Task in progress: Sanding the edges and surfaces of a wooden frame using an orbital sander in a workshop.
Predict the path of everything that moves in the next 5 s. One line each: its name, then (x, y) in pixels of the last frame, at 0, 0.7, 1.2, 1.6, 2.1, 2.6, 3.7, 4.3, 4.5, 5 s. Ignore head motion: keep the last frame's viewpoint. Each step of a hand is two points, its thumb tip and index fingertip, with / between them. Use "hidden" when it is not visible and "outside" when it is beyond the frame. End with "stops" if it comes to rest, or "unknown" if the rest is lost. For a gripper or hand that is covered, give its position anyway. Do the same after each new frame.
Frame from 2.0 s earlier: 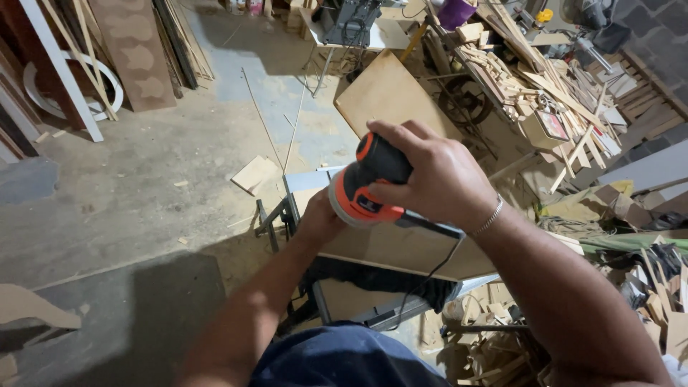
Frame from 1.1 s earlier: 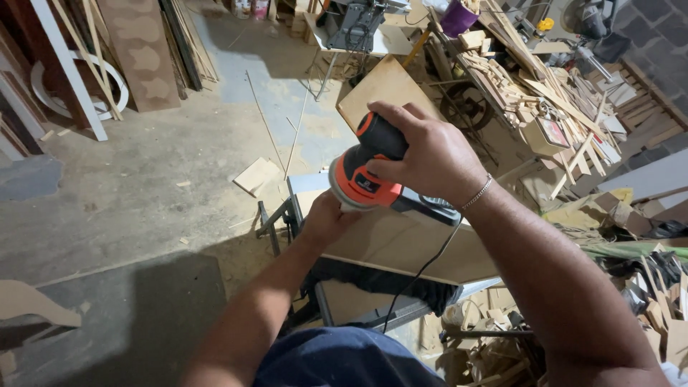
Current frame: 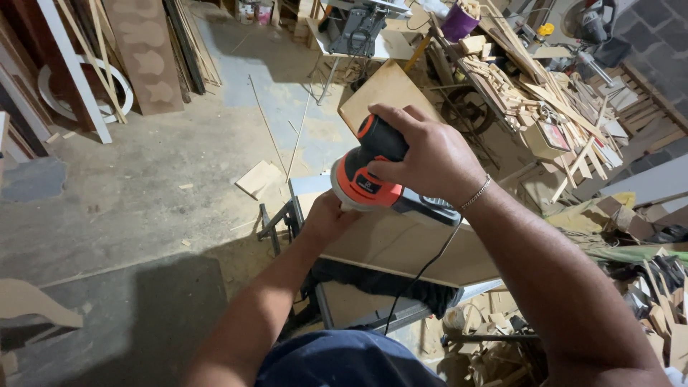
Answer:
orange and black orbital sander: (373, 170) (372, 172) (500, 207) (496, 216) (476, 211) (454, 213) (479, 198) (532, 216) (539, 219) (509, 210)
wooden frame with backing panel: (409, 243) (410, 245) (417, 236) (419, 228) (407, 227) (394, 229) (412, 224) (430, 234) (433, 233) (423, 231)
left hand: (363, 205)/(360, 201) (362, 203)/(357, 205) (370, 202)/(363, 193) (376, 198)/(376, 176) (375, 198)/(375, 177) (371, 206)/(359, 161) (386, 197)/(383, 178) (381, 197)/(378, 178) stops
right hand: (370, 173)/(373, 106) (369, 174)/(367, 108) (509, 209)/(515, 150) (505, 220)/(511, 166) (486, 218)/(487, 160) (466, 223)/(466, 162) (476, 202)/(490, 147) (529, 216)/(547, 173) (538, 215)/(558, 175) (507, 210)/(526, 164)

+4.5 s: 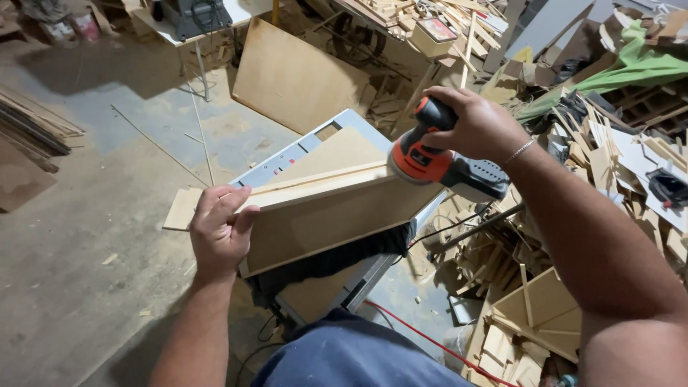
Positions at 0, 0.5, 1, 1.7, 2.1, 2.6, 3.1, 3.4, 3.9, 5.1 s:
orange and black orbital sander: (427, 146) (392, 155) (366, 164) (390, 157) (435, 162) (514, 159) (508, 154) (498, 153) (466, 167) (479, 166)
wooden frame with backing panel: (333, 215) (322, 219) (325, 224) (338, 217) (351, 206) (375, 194) stops
left hand: (257, 209)/(249, 188) (254, 209)/(248, 187) (256, 212)/(248, 190) (318, 207)/(306, 170) (344, 200)/(327, 162) (376, 190)/(359, 173) (385, 191)/(367, 173) (385, 193)/(368, 174) (375, 189)/(364, 175) (361, 199)/(360, 180)
right hand: (424, 144)/(426, 93) (389, 158)/(387, 100) (362, 173)/(352, 105) (385, 162)/(381, 101) (434, 168)/(432, 109) (522, 159)/(524, 112) (516, 151)/(516, 106) (505, 152)/(505, 108) (470, 172)/(473, 118) (475, 185)/(514, 142)

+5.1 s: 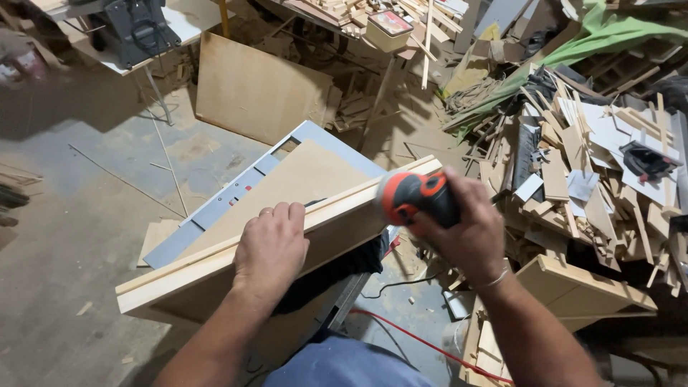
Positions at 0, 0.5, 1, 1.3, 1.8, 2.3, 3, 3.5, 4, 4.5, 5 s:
orange and black orbital sander: (414, 197) (479, 171) (459, 166) (455, 168) (430, 186) (258, 282) (237, 301) (457, 190) (488, 175) (464, 165) (453, 159)
wooden frame with backing panel: (312, 236) (310, 237) (311, 237) (299, 243) (285, 250) (283, 269) (302, 240) (299, 247) (314, 246) (319, 242) (313, 245)
left hand: (299, 241)/(292, 223) (309, 245)/(294, 226) (324, 240)/(296, 225) (290, 253)/(260, 240) (178, 305)/(162, 277) (175, 311)/(165, 274) (175, 301)/(162, 271) (169, 304)/(146, 274) (301, 251)/(291, 207) (324, 238)/(328, 201) (323, 236)/(325, 199)
right hand: (413, 218)/(446, 167) (491, 167)/(511, 120) (462, 159)/(462, 111) (464, 163)/(469, 116) (438, 185)/(465, 144) (268, 299)/(258, 265) (231, 334)/(217, 316) (463, 198)/(502, 158) (495, 169)/(505, 121) (463, 165)/(466, 113) (454, 155)/(455, 106)

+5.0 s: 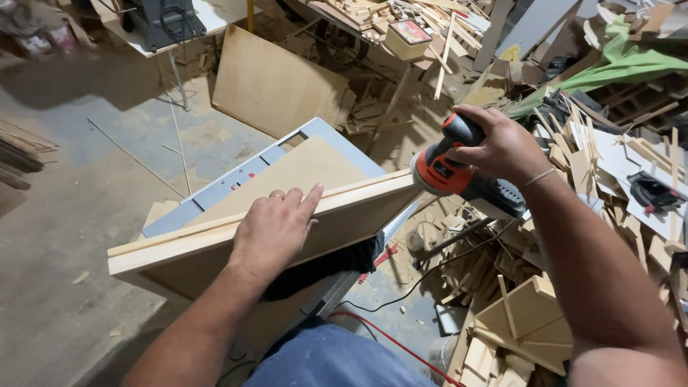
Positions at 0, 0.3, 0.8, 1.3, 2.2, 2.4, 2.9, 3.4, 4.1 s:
orange and black orbital sander: (449, 161) (455, 161) (473, 162) (464, 226) (457, 157) (452, 138) (457, 127) (454, 121) (450, 111)
wooden frame with backing panel: (301, 231) (302, 229) (293, 227) (293, 214) (316, 193) (315, 182) (323, 182) stops
left hand: (312, 224)/(318, 187) (314, 218)/(319, 188) (278, 217)/(274, 189) (235, 197)/(211, 183) (346, 178)/(320, 162) (360, 174)/(330, 161) stops
right hand: (450, 158)/(456, 109) (455, 157)/(462, 110) (477, 155)/(491, 112) (466, 218)/(477, 188) (473, 150)/(470, 126) (469, 134)/(468, 108) (471, 129)/(471, 100) (467, 123)/(468, 87) (462, 114)/(463, 80)

